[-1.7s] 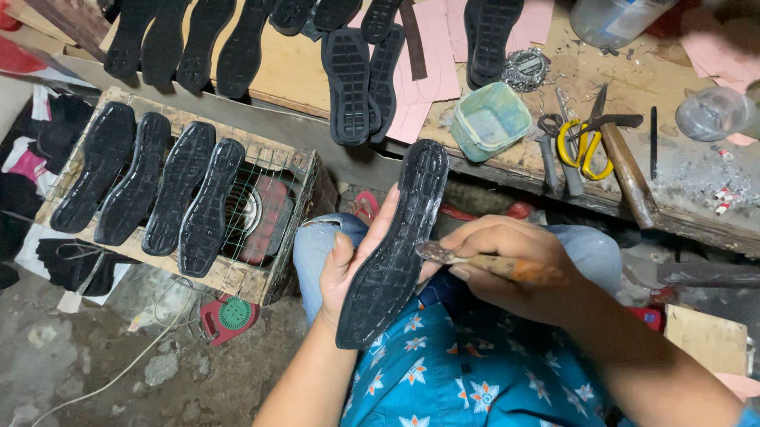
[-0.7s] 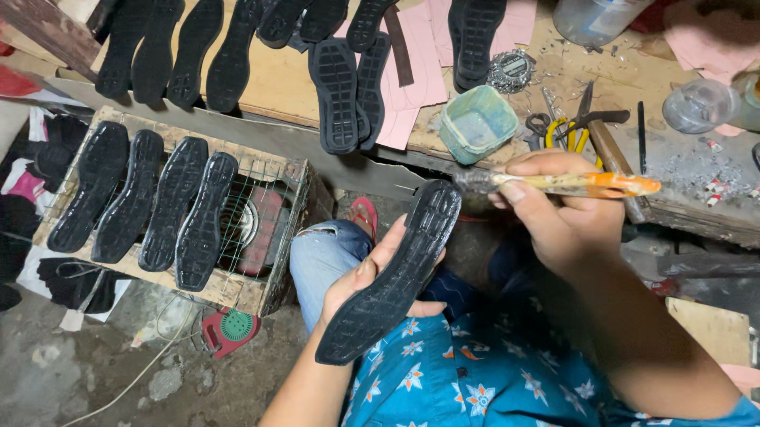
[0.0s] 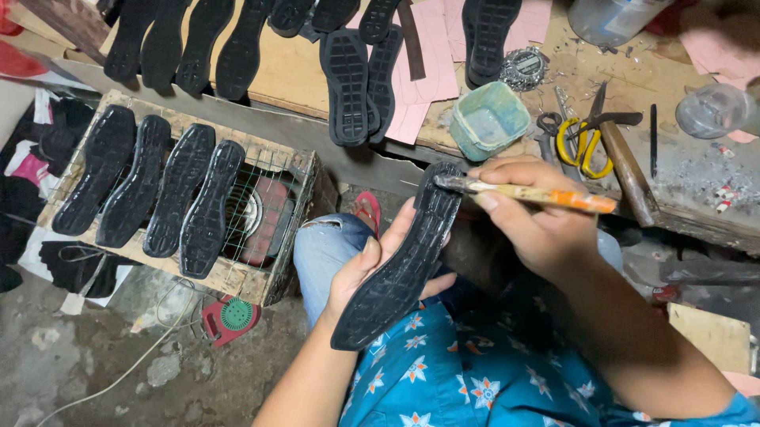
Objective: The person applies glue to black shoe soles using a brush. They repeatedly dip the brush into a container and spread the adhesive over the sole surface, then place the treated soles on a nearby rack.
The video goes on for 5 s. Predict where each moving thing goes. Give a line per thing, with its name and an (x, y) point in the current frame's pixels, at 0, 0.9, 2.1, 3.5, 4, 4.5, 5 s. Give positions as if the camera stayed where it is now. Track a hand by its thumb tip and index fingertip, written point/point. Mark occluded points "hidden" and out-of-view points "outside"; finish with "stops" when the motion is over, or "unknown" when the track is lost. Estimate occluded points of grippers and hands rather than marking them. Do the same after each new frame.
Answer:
orange-handled glue brush: (525, 193) (450, 322) (464, 322) (464, 330) (517, 202) (450, 253) (491, 217)
black shoe sole: (401, 259) (402, 199) (358, 150) (354, 171) (384, 203) stops
left hand: (369, 239)/(420, 203) (344, 174)/(389, 139) (274, 151)/(360, 94) (268, 171)/(356, 112) (298, 206)/(390, 159) (306, 192)/(382, 148) (316, 202)/(374, 153)
right hand: (490, 198)/(490, 181) (420, 332)/(411, 301) (429, 307)/(421, 296) (428, 334)/(427, 312) (483, 210)/(485, 190) (443, 271)/(439, 249) (476, 230)/(465, 223)

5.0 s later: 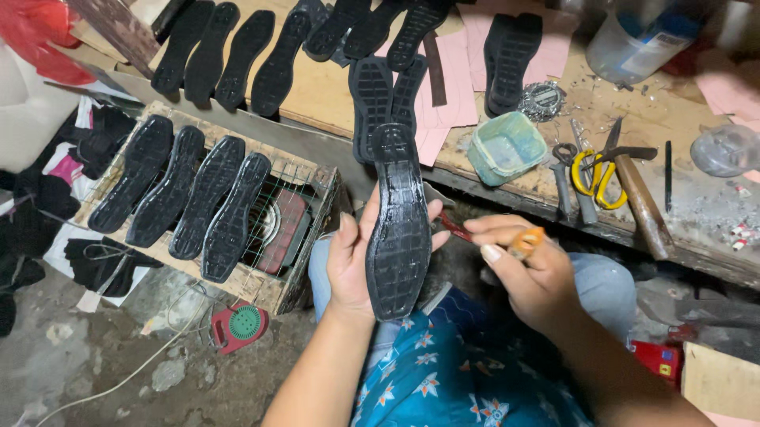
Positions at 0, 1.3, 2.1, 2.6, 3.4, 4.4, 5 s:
orange-handled glue brush: (505, 241) (486, 248) (534, 136) (501, 120) (572, 97) (578, 189) (579, 220)
black shoe sole: (398, 222) (443, 56) (454, 47) stops
left hand: (338, 215)/(395, 172) (451, 28)/(458, 24) (386, 145)/(380, 126) (380, 233)/(369, 236) (425, 220)/(415, 226) (497, 187)/(469, 122) (491, 183)/(473, 113)
right hand: (490, 252)/(479, 245) (472, 260)/(467, 245) (514, 158)/(521, 127) (483, 144)/(492, 112) (561, 105)/(579, 67) (592, 199)/(579, 173) (598, 226)/(586, 207)

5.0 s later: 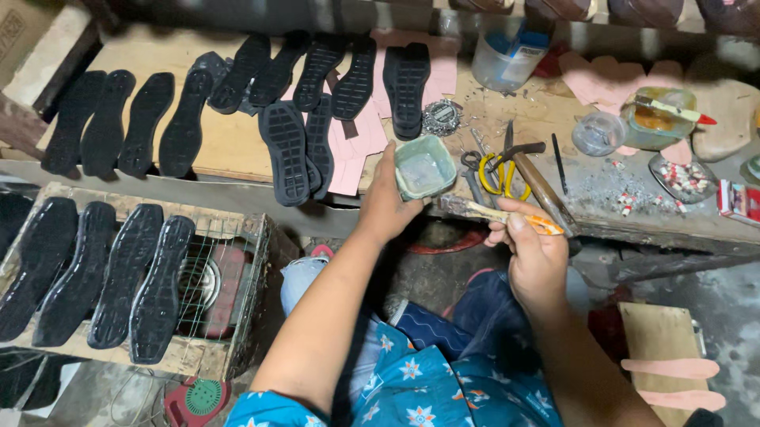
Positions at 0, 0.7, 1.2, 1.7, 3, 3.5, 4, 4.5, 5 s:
orange-handled glue brush: (500, 216) (557, 236) (611, 235) (600, 221) (545, 232) (540, 225) (506, 247) (513, 258) (516, 237)
black shoe sole: (286, 153) (286, 153) (286, 153) (286, 153) (302, 257) (276, 147) (293, 159) stops
black shoe sole: (407, 90) (407, 90) (407, 90) (407, 90) (407, 90) (407, 90) (407, 90) (406, 80) (276, 239)
left hand: (420, 198)/(388, 138) (406, 197)/(378, 161) (286, 278)/(287, 277) (283, 285)/(281, 283) (254, 203)/(294, 190) (268, 164)/(215, 144) (367, 141)/(349, 126) (412, 97)/(384, 92) (194, 173)/(256, 156)
right hand: (516, 218)/(504, 203) (585, 238)/(565, 230) (632, 238)/(613, 232) (618, 219)/(594, 225) (568, 237)/(552, 231) (561, 224)/(542, 215) (524, 245)/(509, 239) (532, 255)/(519, 251) (531, 238)/(518, 227)

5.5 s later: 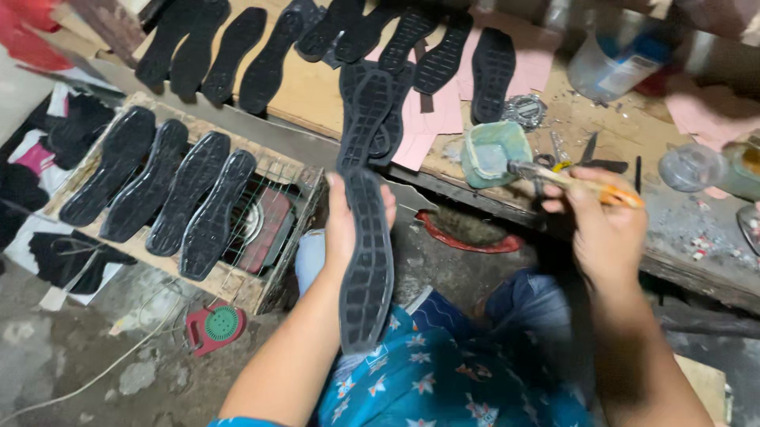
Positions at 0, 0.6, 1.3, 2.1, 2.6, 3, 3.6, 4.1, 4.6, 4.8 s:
orange-handled glue brush: (576, 184) (497, 145) (542, 178) (533, 229) (510, 273) (518, 286) (510, 284) (507, 295) (508, 325) (489, 326)
black shoe sole: (367, 261) (379, 302) (389, 251) (410, 265) (411, 253) (416, 240) (425, 225) (419, 198) (420, 180) (424, 170)
left hand: (328, 178)/(375, 187) (360, 268)/(387, 244) (357, 256)/(404, 198) (379, 278)/(425, 214) (378, 261)/(423, 198) (381, 246)/(426, 187) (385, 240)/(429, 176) (376, 232)/(414, 156) (381, 217)/(413, 138) (381, 212)/(416, 127)
right hand: (577, 184)/(576, 173) (485, 156)/(493, 144) (548, 170)/(543, 165) (503, 235)/(516, 219) (481, 280)/(487, 266) (486, 291)/(491, 275) (482, 288)/(482, 272) (478, 299)/(478, 278) (472, 326)/(470, 299) (465, 335)/(461, 305)

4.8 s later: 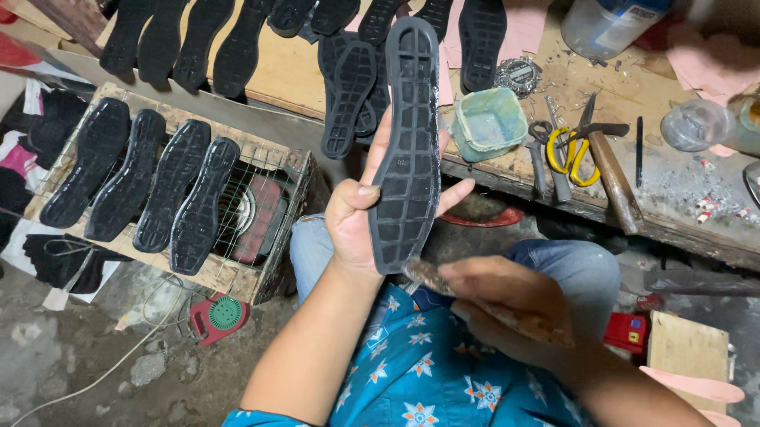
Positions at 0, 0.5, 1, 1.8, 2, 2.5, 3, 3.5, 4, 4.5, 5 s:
orange-handled glue brush: (487, 304) (486, 316) (471, 292) (575, 125) (504, 111) (509, 105) (556, 133) (496, 202) (487, 267) (497, 272) (495, 264)
black shoe sole: (408, 147) (408, 128) (437, 144) (389, 157) (381, 179) (377, 181) (384, 178) (418, 176) (405, 175) (408, 174) (425, 179)
left hand: (368, 195)/(400, 101) (372, 173)/(401, 78) (390, 176)/(433, 95) (346, 196)/(388, 109) (340, 210)/(381, 127) (340, 210)/(379, 130) (315, 175)/(375, 128) (351, 178)/(399, 127) (338, 172)/(382, 127) (337, 174)/(384, 123) (345, 186)/(404, 128)
right hand: (464, 314)/(458, 285) (451, 318)/(450, 295) (454, 303)/(446, 282) (548, 123)/(555, 114) (489, 120)/(497, 105) (491, 113)/(497, 103) (535, 136)/(543, 134) (480, 204)/(484, 188) (463, 270)/(474, 253) (472, 270)/(484, 253) (468, 264)/(479, 244)

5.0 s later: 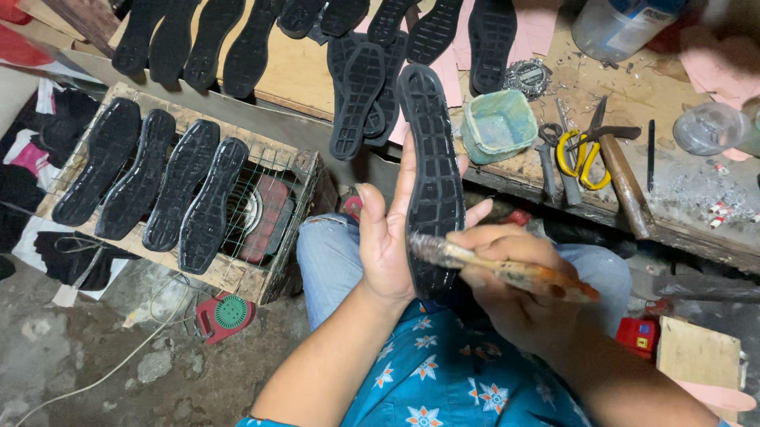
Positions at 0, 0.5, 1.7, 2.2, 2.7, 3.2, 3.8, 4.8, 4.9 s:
orange-handled glue brush: (503, 268) (540, 209) (451, 208) (514, 164) (483, 157) (492, 168) (417, 297) (495, 114) (496, 111)
black shoe sole: (433, 181) (416, 178) (394, 190) (391, 226) (395, 244) (394, 251) (398, 205) (368, 249) (369, 249)
left hand: (354, 188)/(413, 129) (317, 185)/(408, 126) (310, 187)/(389, 140) (301, 205)/(400, 167) (317, 212)/(402, 167) (325, 218)/(402, 179) (318, 176)/(389, 134) (303, 209)/(368, 175) (310, 207)/(371, 175)
right hand: (476, 267)/(488, 247) (526, 225)/(529, 202) (426, 216)/(432, 199) (486, 168)/(499, 149) (460, 166)/(471, 148) (468, 175)/(476, 154) (397, 304)/(399, 282) (476, 124)/(480, 112) (475, 124)/(481, 113)

